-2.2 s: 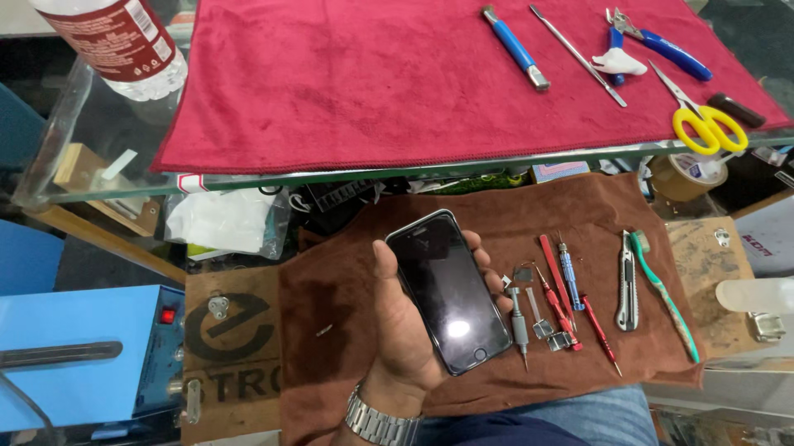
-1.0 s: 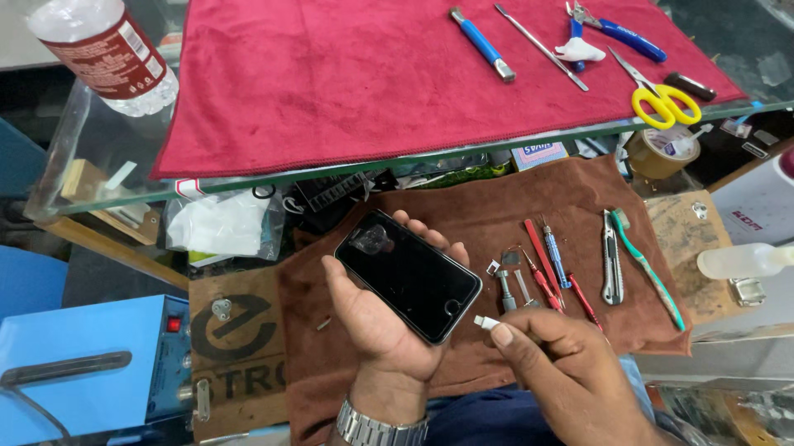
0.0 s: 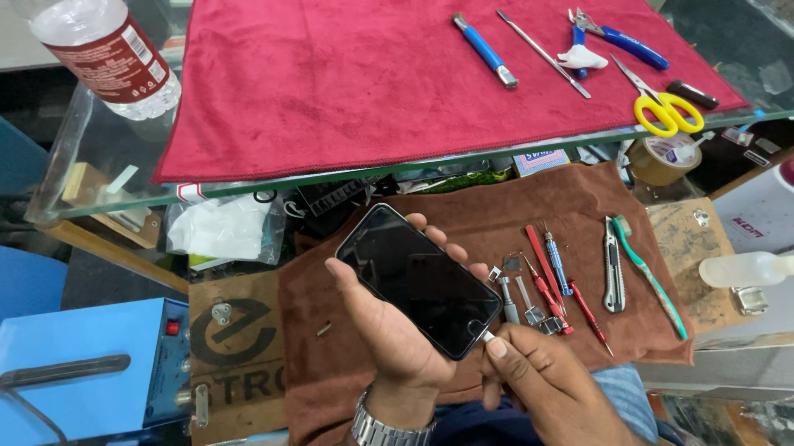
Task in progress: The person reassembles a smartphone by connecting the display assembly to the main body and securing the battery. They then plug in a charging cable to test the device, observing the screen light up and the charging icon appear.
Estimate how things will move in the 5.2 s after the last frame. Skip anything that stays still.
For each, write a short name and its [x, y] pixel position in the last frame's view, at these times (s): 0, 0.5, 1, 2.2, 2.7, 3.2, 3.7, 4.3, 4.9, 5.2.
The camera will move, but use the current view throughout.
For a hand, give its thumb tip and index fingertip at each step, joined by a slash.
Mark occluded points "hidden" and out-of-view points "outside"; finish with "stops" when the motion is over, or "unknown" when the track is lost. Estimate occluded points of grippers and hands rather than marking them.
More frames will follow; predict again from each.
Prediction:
black-screen silver smartphone: [419, 281] [424, 282] [472, 286] [461, 285] [457, 294] [465, 294] [465, 294] [465, 295] [468, 297] [473, 297]
white charging cable: [489, 337] [492, 341] [538, 384] [517, 350] [543, 394] [544, 396] [539, 397] [539, 399] stops
left hand: [325, 261]/[417, 223] [329, 260]/[424, 222] [393, 252]/[467, 223] [444, 246]/[449, 224] [376, 239]/[423, 215] [379, 245]/[423, 229] [376, 246]/[424, 227] [378, 245]/[427, 229] [383, 243]/[431, 227] [385, 243]/[435, 227]
right hand: [499, 346]/[490, 379] [498, 350]/[489, 382] [515, 325]/[492, 312] [520, 340]/[514, 290] [528, 332]/[521, 301] [530, 322]/[504, 306] [521, 336]/[493, 310] [506, 339]/[490, 317] [519, 339]/[499, 315] [505, 341]/[491, 317]

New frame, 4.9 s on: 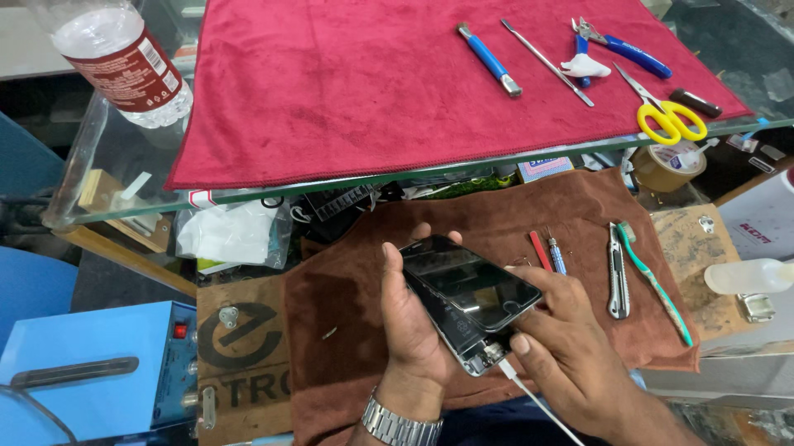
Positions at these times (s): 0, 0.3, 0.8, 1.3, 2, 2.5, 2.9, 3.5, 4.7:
black-screen silver smartphone: [468, 299] [473, 299] [476, 299] [472, 298] [471, 299] [476, 300] [482, 304] [481, 302] [500, 311]
white charging cable: [538, 403] [539, 405] [538, 407] [538, 406] [537, 406] [539, 409] [539, 410] [543, 409] [518, 370]
left hand: [383, 245]/[431, 230] [385, 245]/[435, 230] [390, 243]/[440, 229] [387, 244]/[435, 231] [387, 244]/[435, 232] [390, 246]/[440, 230] [396, 248]/[447, 232] [393, 245]/[444, 229] [402, 270]/[464, 217]
right hand: [518, 341]/[498, 317] [504, 343]/[491, 319] [501, 345]/[492, 326] [509, 356]/[497, 329] [506, 355]/[493, 325] [493, 353]/[485, 317] [488, 353]/[480, 295] [511, 363]/[493, 330] [526, 384]/[538, 316]

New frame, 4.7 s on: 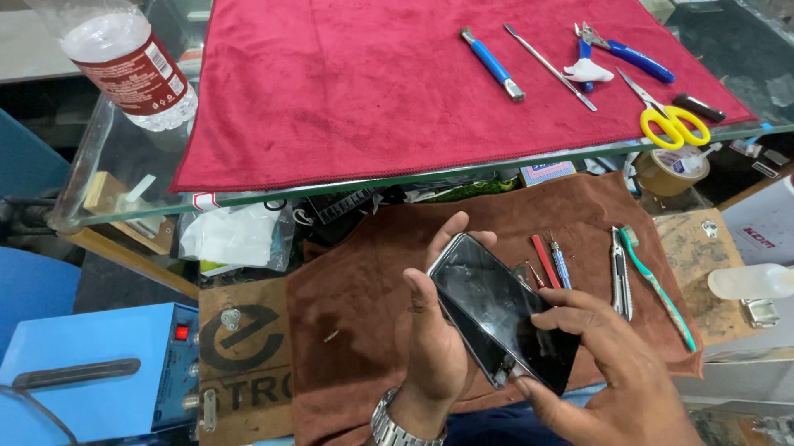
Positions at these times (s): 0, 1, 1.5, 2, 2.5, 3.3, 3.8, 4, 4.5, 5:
black-screen silver smartphone: [500, 312] [477, 311] [480, 307] [479, 308] [388, 288] [352, 320] [348, 318] [352, 315] [364, 302] [436, 292]
white charging cable: [519, 372] [545, 379] [542, 375] [542, 375] [492, 390] [435, 419] [440, 417] [444, 416] [467, 410] [537, 388]
left hand: [402, 271]/[465, 218] [398, 266]/[459, 223] [407, 264]/[467, 221] [403, 269]/[465, 222] [348, 253]/[364, 235] [290, 272]/[349, 249] [286, 266]/[344, 249] [292, 265]/[348, 250] [306, 255]/[355, 253] [405, 251]/[404, 249]
right hand: [526, 386]/[539, 318] [496, 388]/[507, 312] [499, 381]/[509, 312] [493, 380]/[515, 304] [667, 273]/[669, 246] [545, 331]/[541, 316] [494, 312]/[497, 305] [499, 308]/[500, 302] [495, 311]/[509, 305] [516, 298]/[493, 291]

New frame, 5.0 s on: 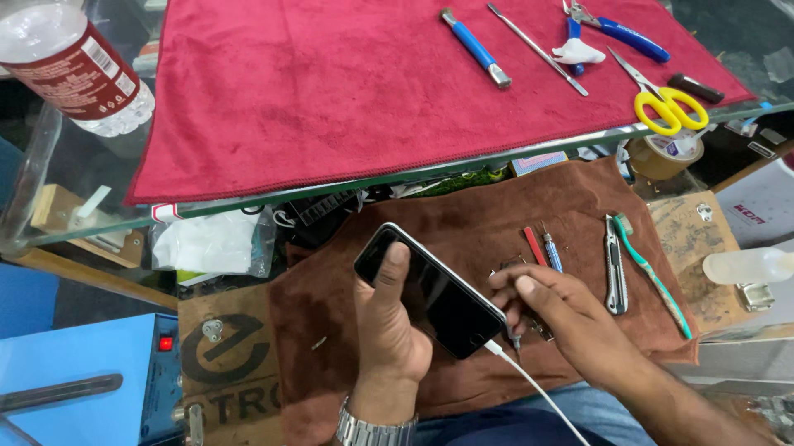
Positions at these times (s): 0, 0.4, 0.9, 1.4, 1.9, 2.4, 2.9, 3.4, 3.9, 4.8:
black-screen silver smartphone: [429, 291] [434, 290] [455, 296] [461, 314] [464, 315] [461, 317] [495, 310] [522, 314] [545, 274] [541, 269]
white charging cable: [538, 389] [521, 380] hidden hidden hidden hidden [564, 351] [588, 391] [587, 369] [590, 386]
left hand: [396, 250]/[394, 247] [427, 257]/[415, 249] [457, 276]/[436, 246] [471, 300]/[454, 268] [480, 309]/[451, 256] [484, 310]/[458, 270] [501, 298]/[494, 259] [517, 289]/[517, 263] [528, 302]/[526, 296] [544, 316]/[539, 311]
right hand: [512, 292]/[488, 286] [491, 349]/[475, 308] [519, 366]/[505, 324] [528, 375]/[530, 349] [518, 358]/[518, 329] [513, 353]/[517, 337] [547, 325]/[541, 311] [568, 318]/[550, 309] [564, 309]/[564, 269] [554, 298]/[555, 272]

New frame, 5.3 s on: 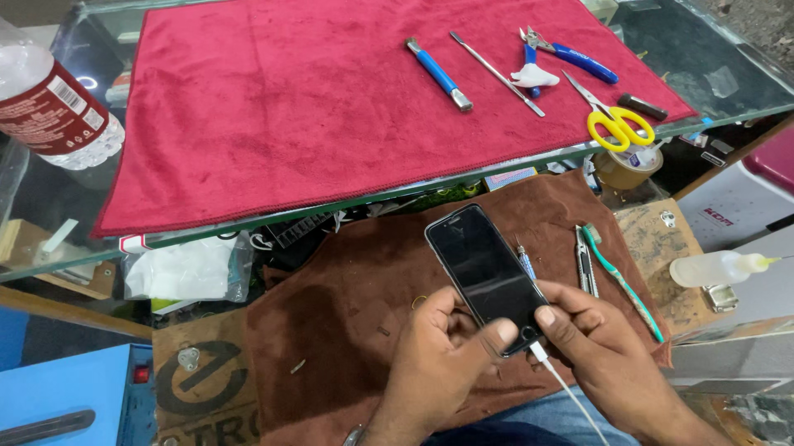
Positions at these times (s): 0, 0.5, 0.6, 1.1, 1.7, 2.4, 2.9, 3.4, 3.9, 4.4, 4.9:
black-screen silver smartphone: [488, 280] [494, 273] [497, 271] [495, 308] [533, 328] [512, 327] [492, 308] [471, 294] [464, 327] [485, 321] [473, 311]
white charging cable: [569, 391] [563, 395] [558, 396] [547, 408] [575, 418] [566, 419] [589, 421] [575, 406] [547, 424] [559, 422] [537, 417]
small silver SIM tray: hidden hidden hidden hidden hidden hidden hidden hidden [509, 269] [529, 294] [518, 303]
left hand: [511, 331]/[500, 309] [521, 347]/[498, 292] [521, 343]/[493, 286] [495, 332]/[502, 321] [555, 398]/[534, 360] [546, 396]/[523, 368] [478, 309]/[477, 279] [466, 316]/[456, 280] [469, 332]/[450, 294] [506, 348]/[464, 277] [510, 342]/[456, 272]
right hand: [542, 313]/[509, 293] [539, 331]/[528, 292] [533, 338]/[528, 291] [541, 366]/[528, 329] [581, 393]/[591, 358] [560, 383]/[566, 360] [558, 369]/[553, 344] [476, 310]/[475, 284] [509, 282]/[519, 265] [543, 313]/[540, 294] [535, 319]/[534, 295]

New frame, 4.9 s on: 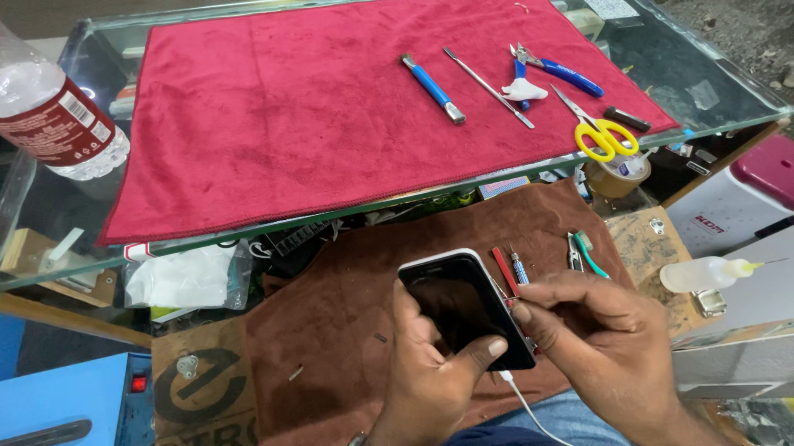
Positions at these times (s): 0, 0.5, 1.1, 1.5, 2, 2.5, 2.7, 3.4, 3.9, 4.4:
black-screen silver smartphone: [466, 310] [461, 306] [471, 295] [456, 311] [456, 323] [456, 325] [459, 324] [463, 325] [461, 325] [445, 327]
white charging cable: [530, 411] [532, 409] [520, 391] [513, 378] hidden hidden hidden hidden [517, 387] hidden
left hand: [503, 339]/[450, 272] [500, 335]/[448, 270] [468, 307]/[448, 263] [422, 284]/[432, 262] [425, 287]/[434, 257] [411, 282]/[431, 261] [411, 282]/[430, 260] [366, 281]/[440, 260] [363, 279]/[436, 247] [371, 284]/[435, 249]
right hand: [527, 317]/[525, 294] [513, 327]/[514, 306] [508, 329]/[501, 288] [496, 343]/[472, 320] [483, 365]/[481, 309] [472, 387]/[491, 292] [472, 383]/[493, 291] [473, 384]/[498, 290] [464, 388]/[498, 292] [455, 406]/[473, 284]

